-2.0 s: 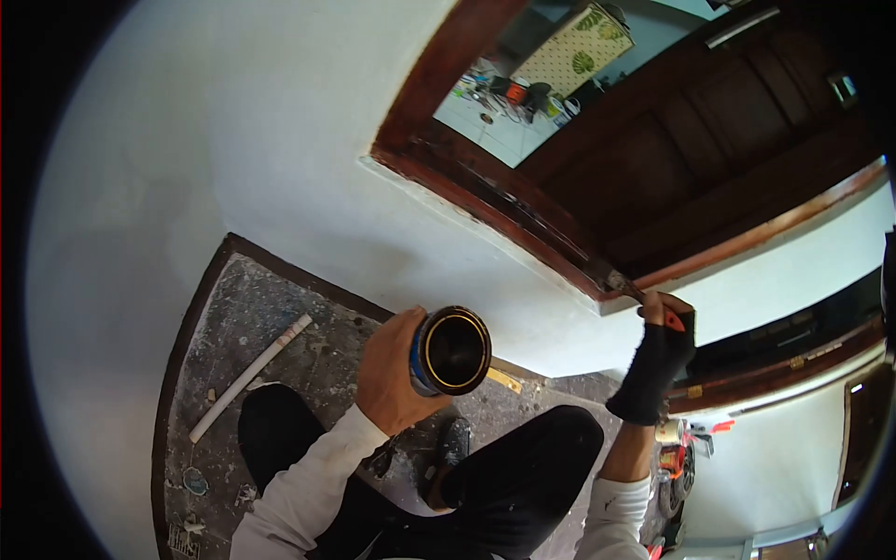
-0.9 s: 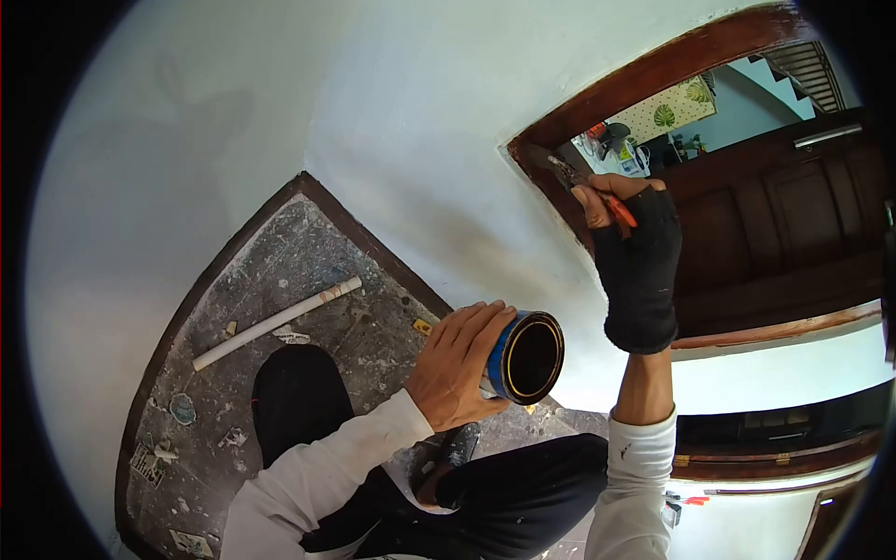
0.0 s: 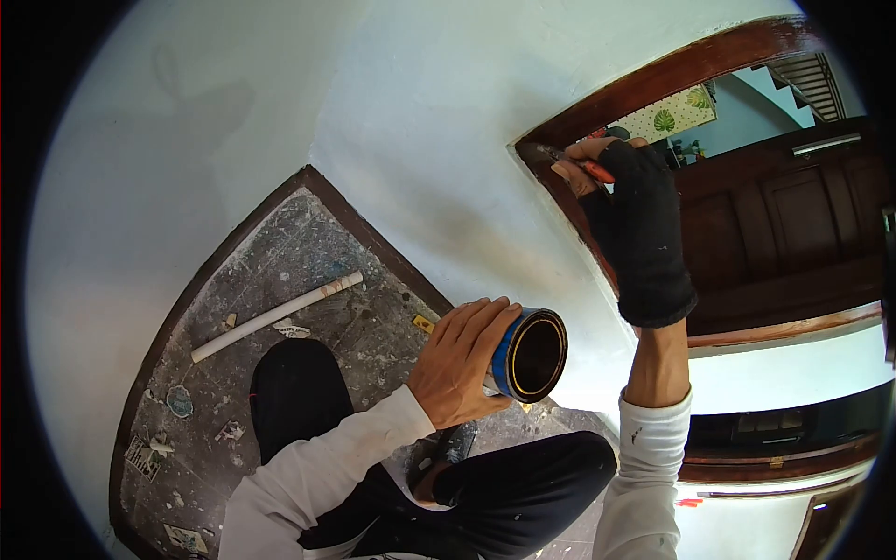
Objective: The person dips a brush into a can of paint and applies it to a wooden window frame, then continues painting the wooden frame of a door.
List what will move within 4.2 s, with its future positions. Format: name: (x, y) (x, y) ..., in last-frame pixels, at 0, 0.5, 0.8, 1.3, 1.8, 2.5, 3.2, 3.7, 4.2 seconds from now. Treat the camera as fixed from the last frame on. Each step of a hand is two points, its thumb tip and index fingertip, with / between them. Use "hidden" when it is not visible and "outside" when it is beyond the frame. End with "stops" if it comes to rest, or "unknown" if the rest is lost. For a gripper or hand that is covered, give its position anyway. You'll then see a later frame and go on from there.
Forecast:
paintbrush with orange handle: (571, 161) (580, 156) (583, 154) (586, 155) (598, 186) (587, 171) (565, 149) (571, 155) (673, 347)
right hand: (562, 168)/(577, 160) (573, 162)/(589, 153) (574, 158)/(590, 152) (577, 158)/(595, 153) (596, 187)/(614, 181) (580, 176)/(595, 167) (556, 155)/(570, 144) (557, 159)/(575, 151) (700, 368)/(702, 364)

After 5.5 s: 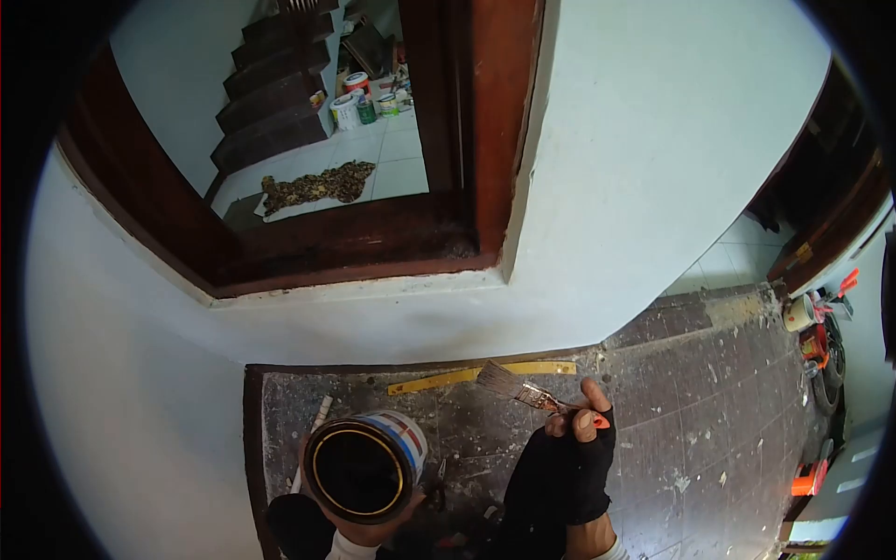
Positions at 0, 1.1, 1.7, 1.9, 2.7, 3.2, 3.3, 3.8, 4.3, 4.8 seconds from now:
blue and white paint can: (364, 466) (360, 416) (376, 419) (387, 415) (397, 420) (397, 419) (399, 420) (399, 421) (413, 421) (479, 401)
paintbrush with orange handle: (543, 400) (511, 232) (508, 208) (504, 211) (506, 239) (505, 262) (505, 265) (499, 282) (498, 357) (561, 423)
left hand: (414, 499)/(327, 446) (401, 450)/(322, 385) (417, 452)/(346, 388) (421, 449)/(358, 384) (430, 456)/(367, 387) (430, 454)/(368, 389) (431, 455)/(367, 389) (431, 456)/(371, 388) (441, 453)/(393, 391) (491, 432)/(464, 384)
right hand: (587, 417)/(581, 397) (495, 319)/(475, 290) (503, 283)/(486, 237) (496, 285)/(481, 237) (489, 308)/(497, 262) (490, 327)/(492, 289) (491, 329)/(492, 292) (484, 336)/(485, 307) (491, 402)/(491, 386) (545, 461)/(560, 453)

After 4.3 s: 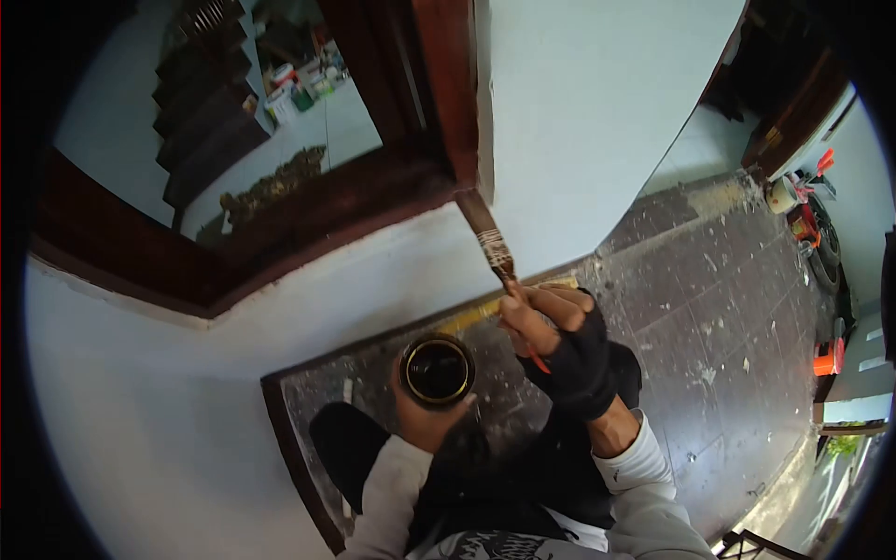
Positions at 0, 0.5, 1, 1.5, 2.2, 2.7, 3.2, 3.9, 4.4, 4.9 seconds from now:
blue and white paint can: (437, 371) (494, 335) (495, 341) stops
paintbrush with orange handle: (504, 273) (583, 325) (600, 331) (596, 359) (561, 355) (539, 352) (501, 341) outside outside outside
left hand: (472, 396)/(408, 348) (513, 363)/(474, 323) (522, 362)/(471, 325) (383, 393)/(351, 350) unknown
right hand: (509, 323)/(506, 301) (578, 369)/(591, 355) (594, 388)/(607, 372) (589, 405)/(603, 388) (568, 397)/(571, 384) (551, 404)/(560, 385) (521, 389)/(525, 374) (483, 146)/(467, 34) outside (496, 15)/outside

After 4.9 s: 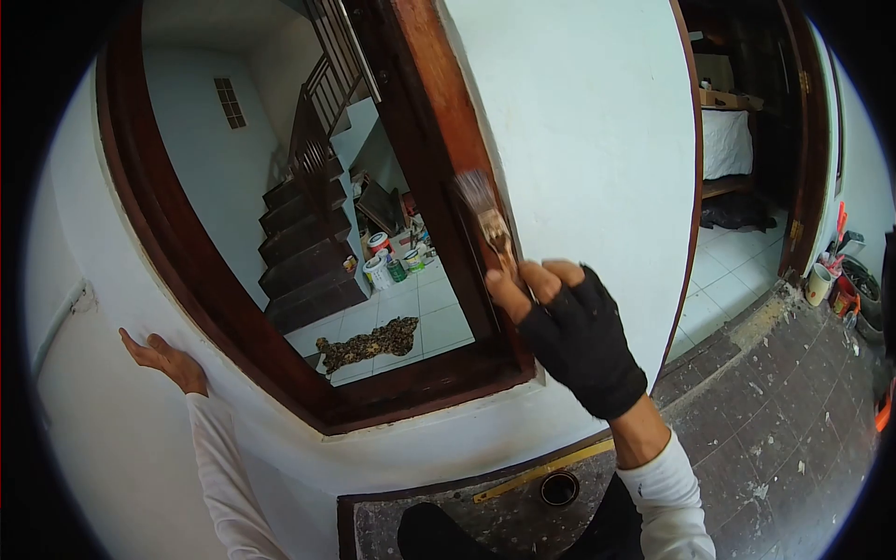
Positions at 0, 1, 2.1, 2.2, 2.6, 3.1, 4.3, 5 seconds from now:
paintbrush with orange handle: (501, 249) (485, 189) (480, 182) (479, 173) (486, 196) (493, 222) (509, 281) (519, 312)
right hand: (524, 307)/(498, 272) (462, 222)/(499, 190) (455, 210)/(491, 188) (457, 204)/(490, 181) (462, 228)/(494, 202) (473, 257)/(505, 229) (491, 314)/(517, 292) (505, 341)/(530, 323)

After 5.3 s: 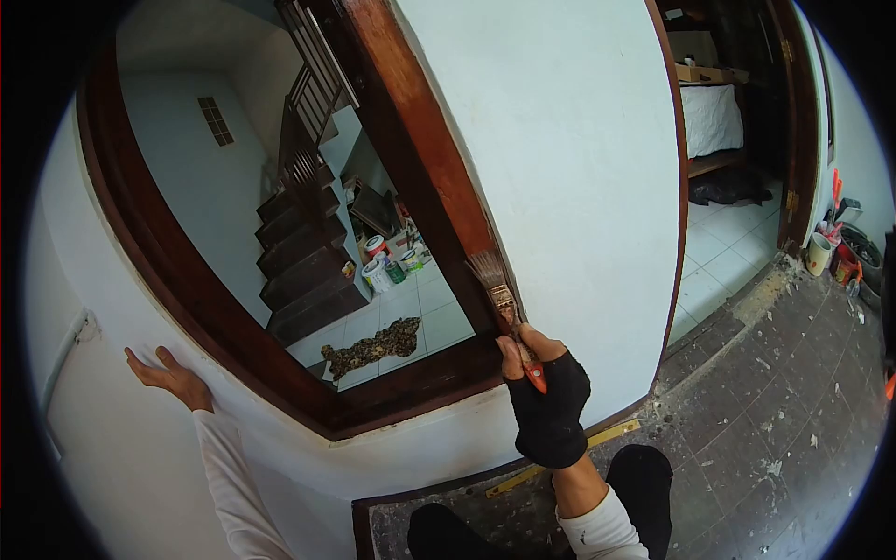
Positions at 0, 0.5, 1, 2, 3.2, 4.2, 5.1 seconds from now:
paintbrush with orange handle: (508, 316) (516, 337) (522, 357) (537, 396) (559, 476) stops
left hand: (155, 345)/(127, 350) (156, 343)/(126, 348) (158, 342)/(129, 349) (157, 341)/(128, 348) (182, 371)/(164, 328) (161, 333)/(131, 341) (161, 341)/(129, 344)
right hand: (498, 346)/(521, 328) (508, 364)/(528, 347) (515, 380)/(533, 368) (529, 417)/(543, 401) (554, 476)/(558, 467) (560, 478)/(565, 471) (559, 476)/(563, 473)

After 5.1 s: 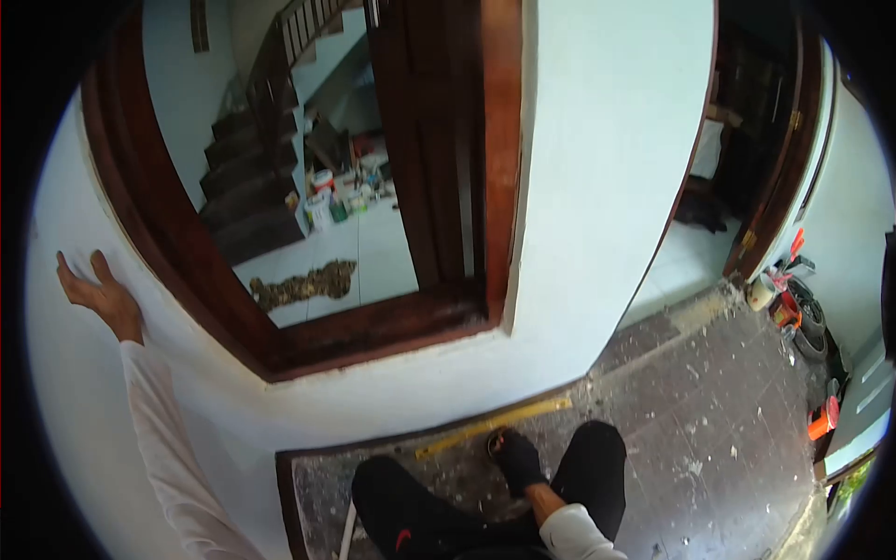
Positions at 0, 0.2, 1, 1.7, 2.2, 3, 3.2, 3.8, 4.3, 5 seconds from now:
paintbrush with orange handle: (497, 441) (499, 442) hidden hidden hidden (504, 440) (508, 441) (513, 439) (510, 441) (612, 309)

